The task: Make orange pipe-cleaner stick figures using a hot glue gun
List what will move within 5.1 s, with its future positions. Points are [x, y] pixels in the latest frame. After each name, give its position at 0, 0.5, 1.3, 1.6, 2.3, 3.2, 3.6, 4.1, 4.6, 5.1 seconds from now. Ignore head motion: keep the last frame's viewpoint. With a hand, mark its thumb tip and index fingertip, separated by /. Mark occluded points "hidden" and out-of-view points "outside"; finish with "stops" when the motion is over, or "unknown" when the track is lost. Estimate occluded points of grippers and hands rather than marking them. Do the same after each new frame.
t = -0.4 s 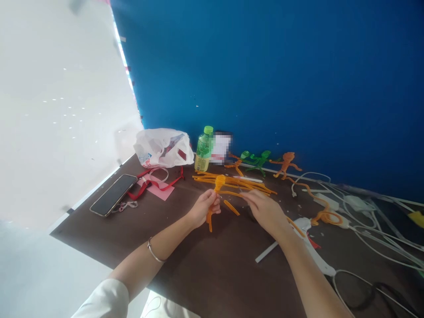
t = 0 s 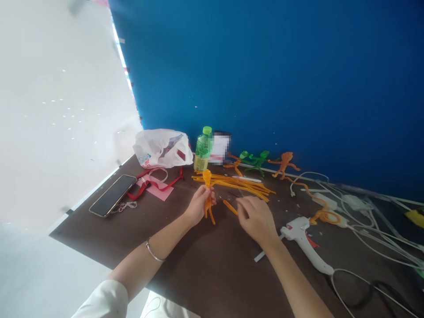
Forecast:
orange pipe-cleaner figure with coiled head and long tail: [208, 185] [213, 187] [227, 196] [225, 194] [217, 193] [231, 198] [235, 202] [233, 202] [228, 202] [226, 199]
short folded orange pipe cleaner: [230, 207] [232, 205] [229, 216] [229, 216] [228, 218] [229, 211] [228, 219] [226, 223] [231, 235] [231, 232]
left hand: [211, 188]/[211, 190] [216, 193]/[217, 193] [228, 208]/[231, 202] [228, 207]/[231, 203] [228, 210]/[226, 201] [231, 212]/[234, 210] [233, 212]/[239, 217] [228, 210]/[231, 207] [228, 213]/[228, 205] [227, 211]/[220, 202]
right hand: [240, 204]/[234, 200] [228, 208]/[228, 206] [224, 212]/[229, 217] [224, 212]/[230, 218] [221, 217]/[224, 221] [228, 210]/[229, 216] [233, 209]/[235, 209] [232, 210]/[235, 208] [237, 212]/[235, 208] [300, 245]/[301, 245]

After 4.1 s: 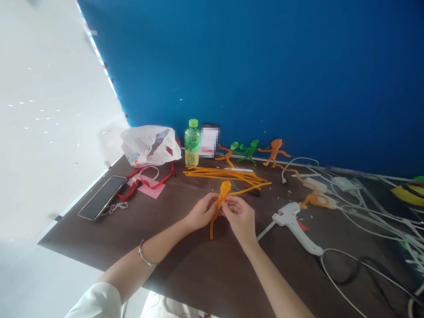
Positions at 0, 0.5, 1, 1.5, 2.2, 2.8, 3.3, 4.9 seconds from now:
orange pipe-cleaner figure with coiled head and long tail: [223, 193] [219, 194] [217, 192] [214, 190] [215, 190] [214, 190] stops
short folded orange pipe cleaner: [216, 215] [221, 226] stops
white hot glue gun: [290, 218] [290, 218] [291, 219] [275, 216] [247, 210] [247, 211] [246, 211] [255, 213]
left hand: [219, 202]/[222, 199] [220, 205]/[220, 197] [218, 203]/[211, 195] [217, 200]/[210, 193] [218, 199]/[211, 194] [218, 200]/[211, 194] [218, 199]/[211, 194] [213, 199]/[209, 191]
right hand: [222, 201]/[226, 199] [227, 203]/[225, 199] [292, 230]/[293, 230] unknown

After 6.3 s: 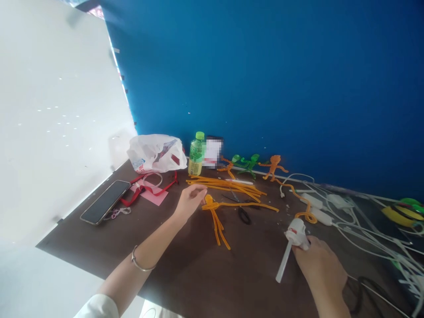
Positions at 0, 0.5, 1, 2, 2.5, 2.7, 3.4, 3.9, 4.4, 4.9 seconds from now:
short folded orange pipe cleaner: [222, 234] [222, 234] [222, 234] [222, 234] [222, 234] [222, 234] [222, 234] [222, 234] [218, 220] [224, 205]
white hot glue gun: [297, 234] [326, 240] [325, 242] [294, 223] stops
left hand: [207, 192]/[208, 189] [202, 190]/[205, 188] [196, 186]/[195, 182] [205, 192]/[204, 187] [213, 200]/[211, 192] [216, 204]/[216, 195] [218, 207]/[216, 197] [198, 190]/[200, 183] [205, 204]/[204, 207] [216, 209]/[210, 214]
right hand: [296, 238]/[302, 243] [309, 238]/[314, 237] [319, 237]/[320, 243] [310, 223]/[313, 219] [246, 213]/[240, 210] [225, 209]/[220, 206] [223, 203]/[221, 206] [251, 193]/[250, 188] [216, 215]/[220, 219] [225, 202]/[227, 202]

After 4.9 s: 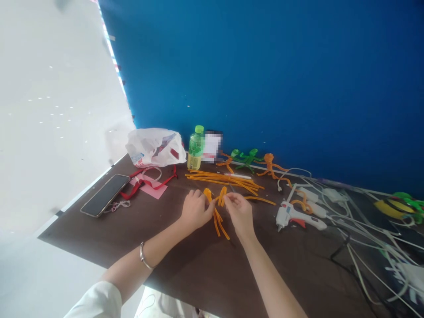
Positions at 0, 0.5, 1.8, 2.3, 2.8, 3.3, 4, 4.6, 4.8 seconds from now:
orange pipe-cleaner figure with coiled head and long tail: [209, 197] [216, 189] [225, 192] [225, 191] [227, 192] [225, 192] [227, 194] [224, 192] [223, 192]
short folded orange pipe cleaner: [222, 197] [232, 203] [220, 210] [223, 211] [224, 211] [225, 212] [214, 208] [211, 200] [209, 199]
left hand: [214, 202]/[208, 207] [214, 198]/[209, 200] [225, 213]/[229, 205] [225, 213]/[227, 210] [225, 214]/[230, 211] [225, 213]/[229, 212] [220, 206]/[224, 214] [216, 197]/[216, 204] [217, 196]/[215, 206]
right hand: [223, 195]/[225, 195] [232, 199]/[228, 198] [222, 206]/[221, 217] [224, 206]/[223, 218] [222, 207]/[222, 216] [221, 211]/[221, 216] [223, 208]/[222, 217] [222, 206]/[222, 216] [222, 205]/[221, 213]

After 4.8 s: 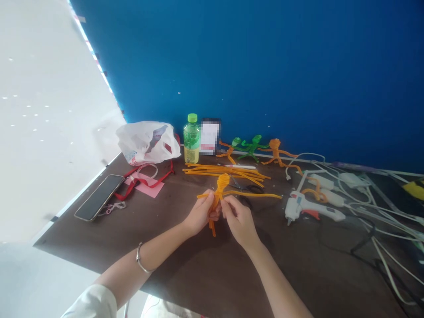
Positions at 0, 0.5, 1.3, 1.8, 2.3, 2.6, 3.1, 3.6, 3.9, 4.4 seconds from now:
orange pipe-cleaner figure with coiled head and long tail: [221, 187] [223, 189] [223, 190] [221, 189] [220, 191] [218, 192] [217, 193] stops
left hand: [215, 192]/[214, 202] [215, 192]/[215, 204] [217, 194]/[213, 204] [216, 194]/[216, 206] [218, 197]/[219, 198] [218, 199]/[216, 195] [216, 200]/[214, 196] [215, 196]/[213, 195] [215, 198]/[214, 194] [217, 202]/[214, 195]
right hand: [222, 201]/[221, 211] [221, 200]/[223, 211] [221, 199]/[220, 210] [222, 200]/[217, 198] [224, 199]/[221, 199] stops

